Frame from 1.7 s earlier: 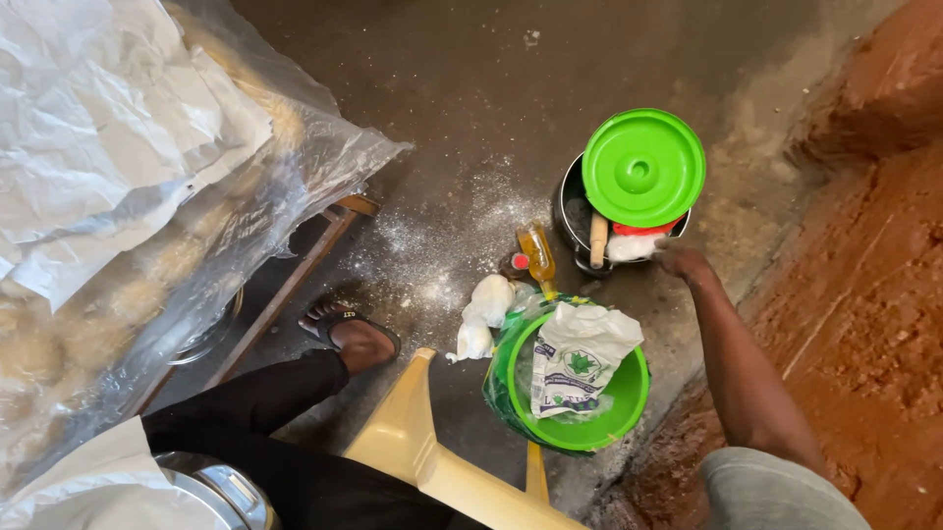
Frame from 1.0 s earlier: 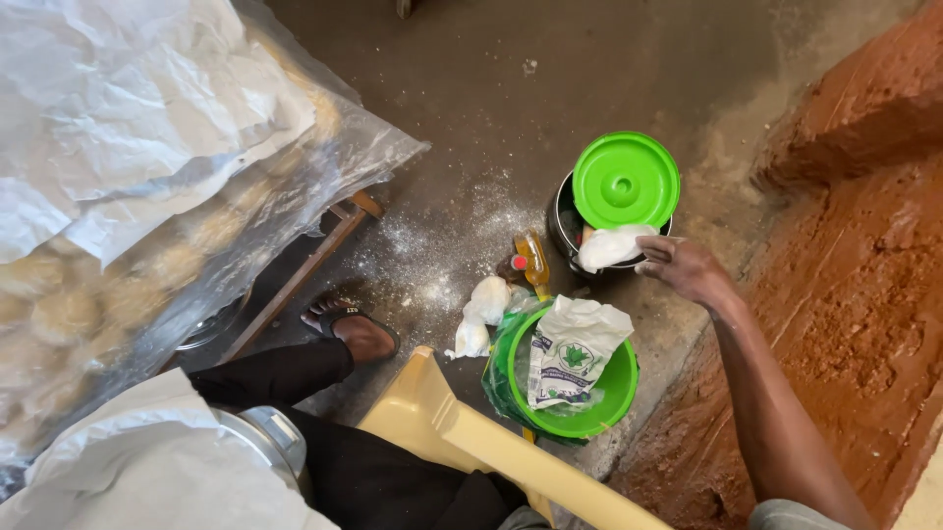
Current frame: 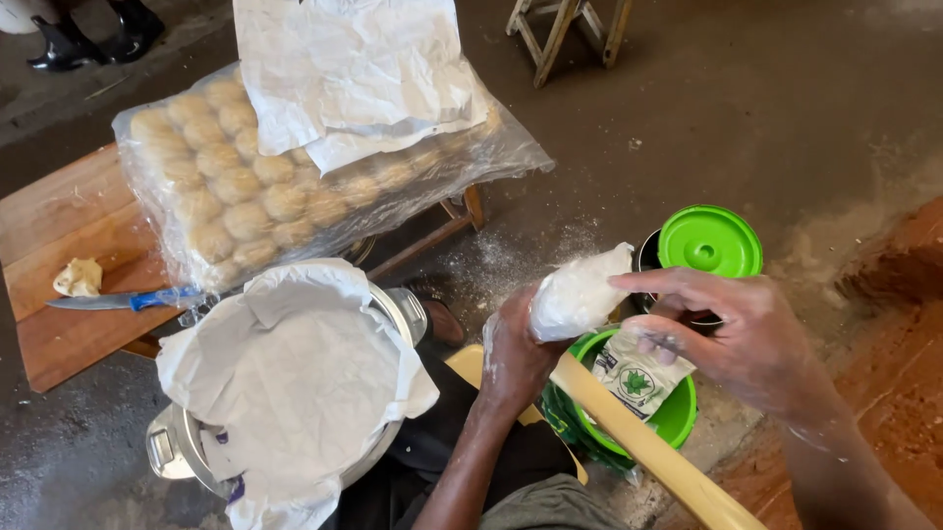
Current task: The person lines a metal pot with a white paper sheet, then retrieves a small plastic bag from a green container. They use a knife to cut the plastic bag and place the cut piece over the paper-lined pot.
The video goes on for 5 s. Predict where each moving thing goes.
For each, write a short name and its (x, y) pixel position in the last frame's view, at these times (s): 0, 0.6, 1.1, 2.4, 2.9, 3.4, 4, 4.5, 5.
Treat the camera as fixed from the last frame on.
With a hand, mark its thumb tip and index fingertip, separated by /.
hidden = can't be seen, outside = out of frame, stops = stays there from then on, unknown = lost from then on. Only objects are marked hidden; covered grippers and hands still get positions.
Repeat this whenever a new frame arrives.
small white bag of flour: (578, 294) (599, 298) (616, 304) (599, 322) (613, 410) stops
clear plastic bag: hidden hidden (699, 288) (672, 290) (682, 280) (545, 318) (539, 316) (511, 301) (407, 264)
left hand: (580, 322)/(564, 277) (573, 327)/(589, 310) (606, 323)/(613, 316) (616, 334)/(619, 305) (610, 309)/(607, 287) (536, 281)/(544, 265) (518, 303)/(517, 269) (448, 278)/(466, 277) (305, 271)/(332, 262)
right hand: (635, 326)/(618, 285) (683, 305)/(677, 299) (809, 251)/(781, 255) (680, 329)/(693, 321) (674, 314)/(697, 318) (552, 376)/(539, 372) (530, 264)/(529, 269) (536, 257)/(527, 212) (468, 332)/(461, 318)

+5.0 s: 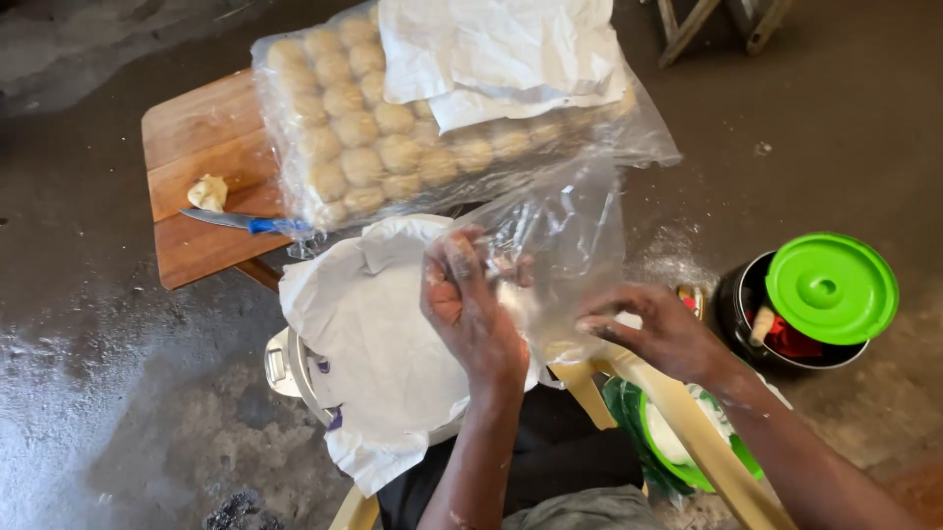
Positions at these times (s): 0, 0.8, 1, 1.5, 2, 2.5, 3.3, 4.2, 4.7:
clear plastic bag: (557, 253) (583, 347) (583, 309) (565, 313) (557, 322) (554, 314) (557, 330) (547, 341) (491, 288)
left hand: (453, 239)/(478, 234) (574, 312)/(576, 307) (548, 297)/(546, 312) (540, 294)/(541, 288) (512, 256)/(515, 255) (520, 258)/(522, 261) (529, 270)/(540, 262) (502, 278)/(512, 264) (381, 268)/(403, 247)
right hand: (582, 330)/(576, 313) (585, 273)/(577, 308) (663, 189)/(626, 246) (568, 269)/(571, 267) (566, 301)/(571, 300) (569, 293)/(566, 271) (535, 278)/(556, 294) (539, 296)/(539, 310) (507, 409)/(501, 319)

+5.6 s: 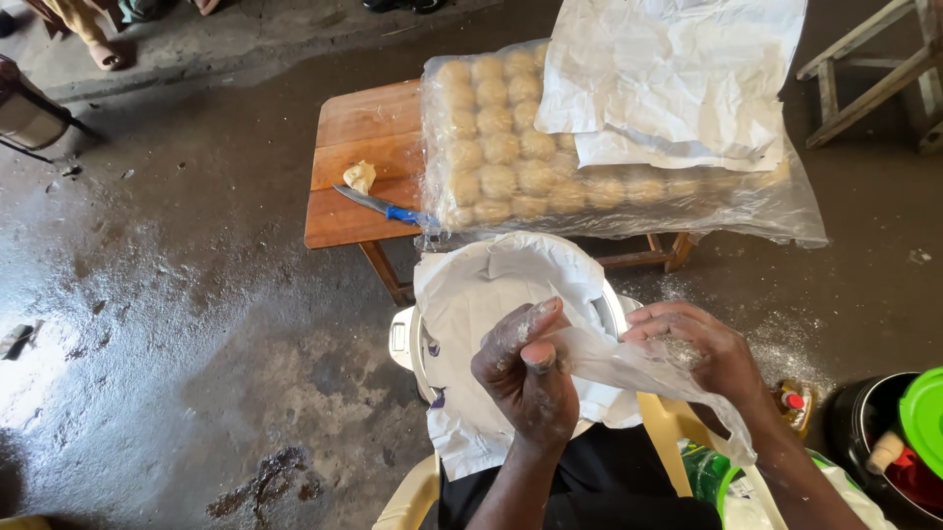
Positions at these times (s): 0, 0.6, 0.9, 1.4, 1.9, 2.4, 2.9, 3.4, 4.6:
clear plastic bag: (641, 371) (641, 363) (667, 354) (652, 351) (666, 360) (682, 377) (613, 275) (614, 324) (264, 316)
knife with blue handle: (383, 208) (383, 208) (383, 208) (383, 208) (383, 208) (383, 208) (383, 208) (383, 208) (332, 173)
left hand: (537, 354)/(557, 312) (576, 351)/(585, 312) (611, 340)/(608, 302) (649, 342)/(651, 304) (642, 336)/(645, 297) (661, 352)/(670, 306) (726, 357)/(668, 300) (564, 303)/(565, 316) (224, 340)/(231, 336)
right hand: (634, 371)/(632, 338) (735, 324)/(713, 317) (760, 459)/(748, 474) (655, 330)/(657, 329) (680, 346)/(669, 286) (674, 352)/(665, 371) (667, 318)/(707, 334) (640, 321)/(651, 289) (347, 182)/(349, 185)

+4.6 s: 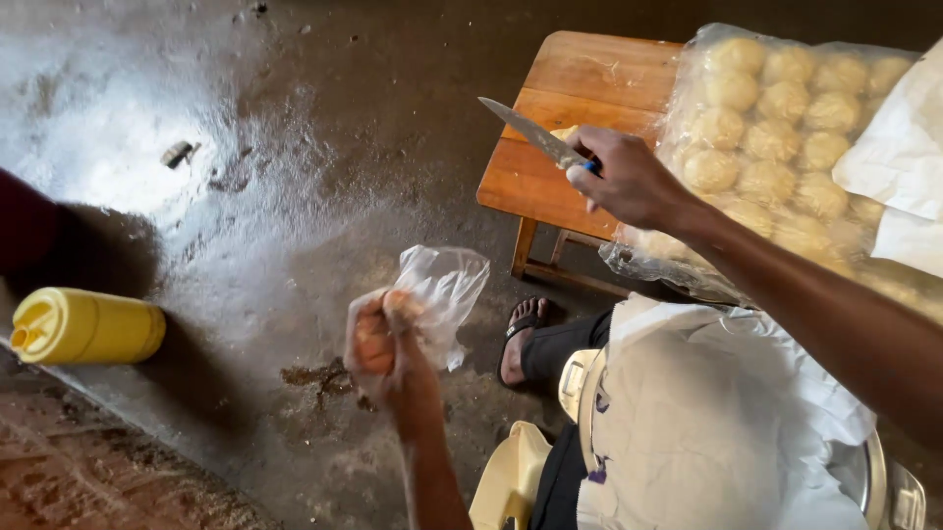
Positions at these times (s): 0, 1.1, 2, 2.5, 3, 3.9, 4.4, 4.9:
clear plastic bag: (439, 294) (583, 276) (551, 277) (596, 263) (708, 208) (641, 200) (558, 233) (568, 238)
knife with blue handle: (567, 156) (702, 340) (792, 425) (808, 414) (828, 406) (794, 397) (878, 426) (790, 452)
left hand: (395, 304)/(402, 302) (514, 339)/(530, 314) (520, 288)/(550, 302) (596, 300)/(610, 371) (674, 303)/(708, 299) (626, 304)/(598, 273) (511, 298)/(535, 279) (531, 302)/(524, 272)
right hand: (573, 170)/(572, 173) (717, 366)/(694, 355) (782, 450)/(740, 447) (800, 439)/(760, 443) (803, 440)/(761, 425) (782, 432)/(748, 431) (854, 480)/(807, 463) (785, 487)/(738, 490)

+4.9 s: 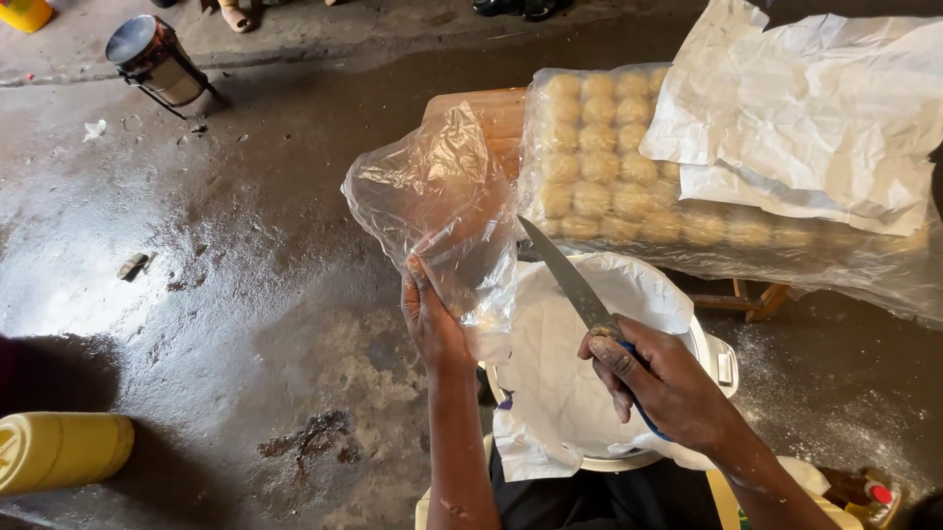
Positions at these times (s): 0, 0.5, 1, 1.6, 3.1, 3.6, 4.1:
clear plastic bag: (439, 221) (479, 238) (531, 257) (601, 283) (498, 267) (499, 267) (509, 271)
knife with blue handle: (597, 318) (593, 314) (606, 297) (654, 280) (643, 347) (651, 350) (659, 339)
left hand: (418, 270)/(419, 256) (448, 282)/(450, 264) (484, 255)/(499, 235) (561, 274)/(579, 279) (430, 222)/(449, 250) (430, 224)/(448, 250) (442, 223)/(456, 249)
right hand: (599, 342)/(585, 364) (591, 336)/(576, 358) (607, 331)/(595, 349) (636, 315)/(616, 299) (650, 373)/(630, 389) (662, 377)/(639, 392) (666, 368)/(643, 382)

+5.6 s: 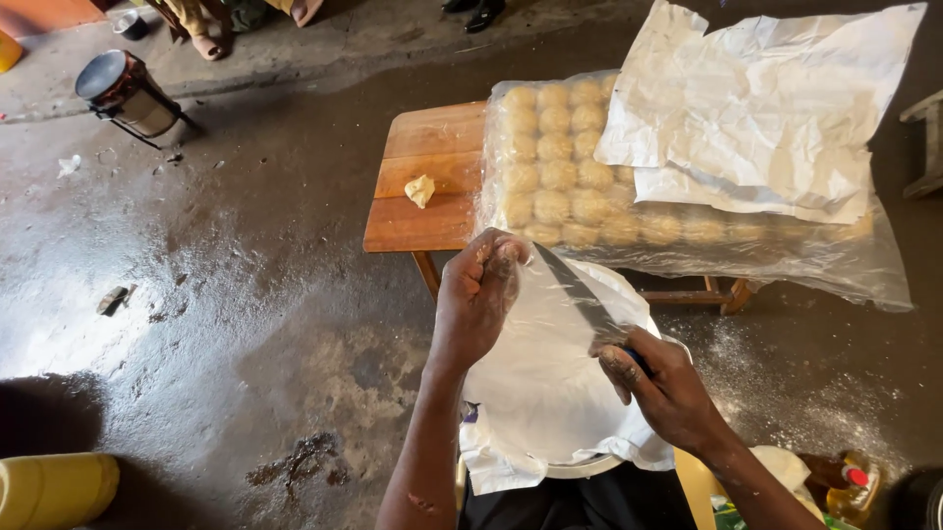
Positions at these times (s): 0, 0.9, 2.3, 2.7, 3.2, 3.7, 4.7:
clear plastic bag: (548, 324) (481, 307) (526, 337) (533, 334) (541, 338) (541, 325) (501, 270)
knife with blue handle: (604, 324) (702, 314) (591, 323) (596, 321) (588, 305) (579, 299) (651, 101)
left hand: (511, 245)/(524, 269) (405, 232)/(428, 243) (487, 253)/(501, 313) (501, 248)/(509, 285) (519, 260)/(539, 276) (521, 263)/(537, 269) (429, 206)/(460, 212)
right hand: (610, 354)/(589, 356) (707, 361)/(688, 357) (603, 352)/(592, 360) (607, 349)/(601, 366) (598, 338)/(578, 342) (599, 339)/(570, 337) (520, 260)/(512, 213)

